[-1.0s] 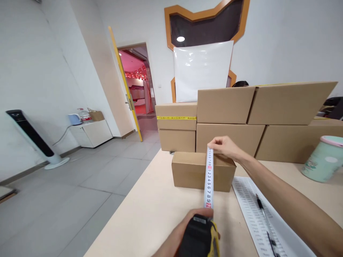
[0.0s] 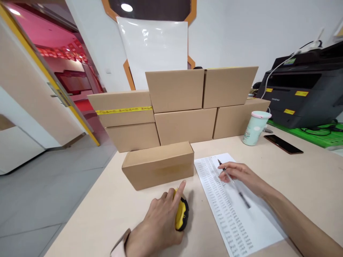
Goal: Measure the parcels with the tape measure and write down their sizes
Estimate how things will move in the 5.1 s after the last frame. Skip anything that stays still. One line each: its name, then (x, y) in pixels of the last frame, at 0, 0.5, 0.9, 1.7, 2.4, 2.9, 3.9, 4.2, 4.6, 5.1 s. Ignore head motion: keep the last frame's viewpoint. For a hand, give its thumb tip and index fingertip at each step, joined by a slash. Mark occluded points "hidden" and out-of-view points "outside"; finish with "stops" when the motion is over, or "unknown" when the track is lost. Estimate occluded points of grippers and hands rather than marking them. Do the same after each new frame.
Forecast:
yellow and black tape measure: (181, 213) (172, 205) stops
black and clear pen: (234, 184) (250, 175) (249, 173) (247, 170) (247, 170) (247, 169) (247, 167) stops
left hand: (175, 232)/(184, 184) outside/(234, 203) (268, 244)/(238, 195) stops
right hand: (226, 170)/(220, 171) (235, 162)/(225, 165) (222, 173)/(230, 177) (225, 176)/(234, 180) (226, 176)/(235, 180) (227, 176)/(235, 180) (228, 176)/(236, 179) stops

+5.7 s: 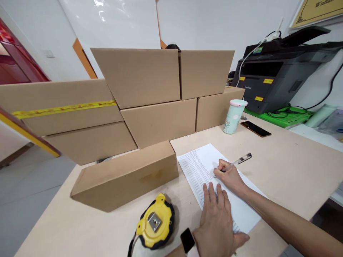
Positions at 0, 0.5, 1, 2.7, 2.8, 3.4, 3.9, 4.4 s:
yellow and black tape measure: (155, 223) (155, 223) (162, 228) hidden outside outside outside outside
black and clear pen: (235, 163) (221, 193) (181, 226) stops
left hand: (256, 236)/(225, 191) (252, 250)/(227, 196) (171, 254)/(156, 203) unknown
right hand: (215, 169)/(223, 172) (218, 168)/(209, 168) (207, 172)/(204, 158) unknown

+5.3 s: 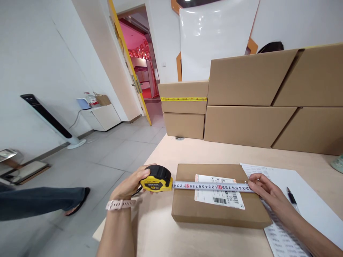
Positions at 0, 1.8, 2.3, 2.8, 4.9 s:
yellow and black tape measure: (157, 179) (235, 222) (249, 231) (250, 240) (250, 250)
left hand: (152, 170)/(158, 179) (243, 249)/(241, 205) unknown
right hand: (250, 179)/(251, 182) (215, 157)/(216, 155) (213, 160)/(215, 161) (213, 164)/(217, 166) (213, 163)/(217, 166)

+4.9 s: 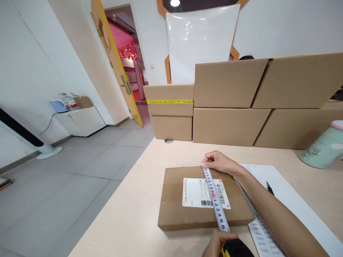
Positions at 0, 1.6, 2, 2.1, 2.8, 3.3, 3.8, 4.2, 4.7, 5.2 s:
yellow and black tape measure: (236, 250) hidden hidden hidden (158, 172) (187, 196) (209, 195) (201, 196) (196, 196) (199, 196)
small cardboard parcel with shipping label: (203, 197) (203, 197) (203, 197) (203, 197) (207, 164) (208, 157) stops
right hand: (200, 165)/(205, 167) (212, 146)/(207, 149) (254, 186)/(241, 176) (260, 210)/(246, 189) (232, 174)/(233, 153) (227, 160)/(225, 140) (236, 132)/(223, 132) (220, 133)/(209, 136) (217, 134)/(206, 139) (216, 133)/(206, 140)

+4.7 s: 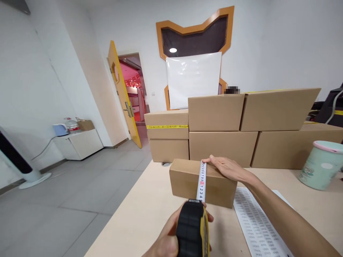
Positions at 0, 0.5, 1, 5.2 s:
yellow and black tape measure: (192, 229) (195, 230) (198, 231) (222, 239)
left hand: (176, 244)/(204, 208) (197, 244)/(207, 215) (199, 208)/(208, 210) outside
right hand: (211, 158)/(202, 163) (210, 157)/(202, 164) (210, 158)/(202, 164) (275, 219)/(284, 224)

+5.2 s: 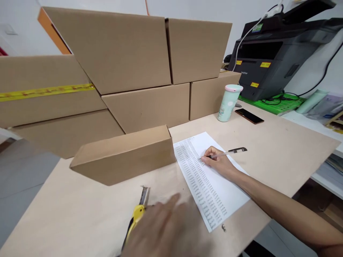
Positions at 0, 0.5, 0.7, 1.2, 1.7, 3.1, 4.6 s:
left hand: (188, 235)/(196, 203) (226, 212)/(211, 176) stops
right hand: (202, 158)/(208, 158) (206, 160)/(213, 162) (206, 160)/(213, 163) (205, 162)/(212, 164) (206, 161)/(213, 163) stops

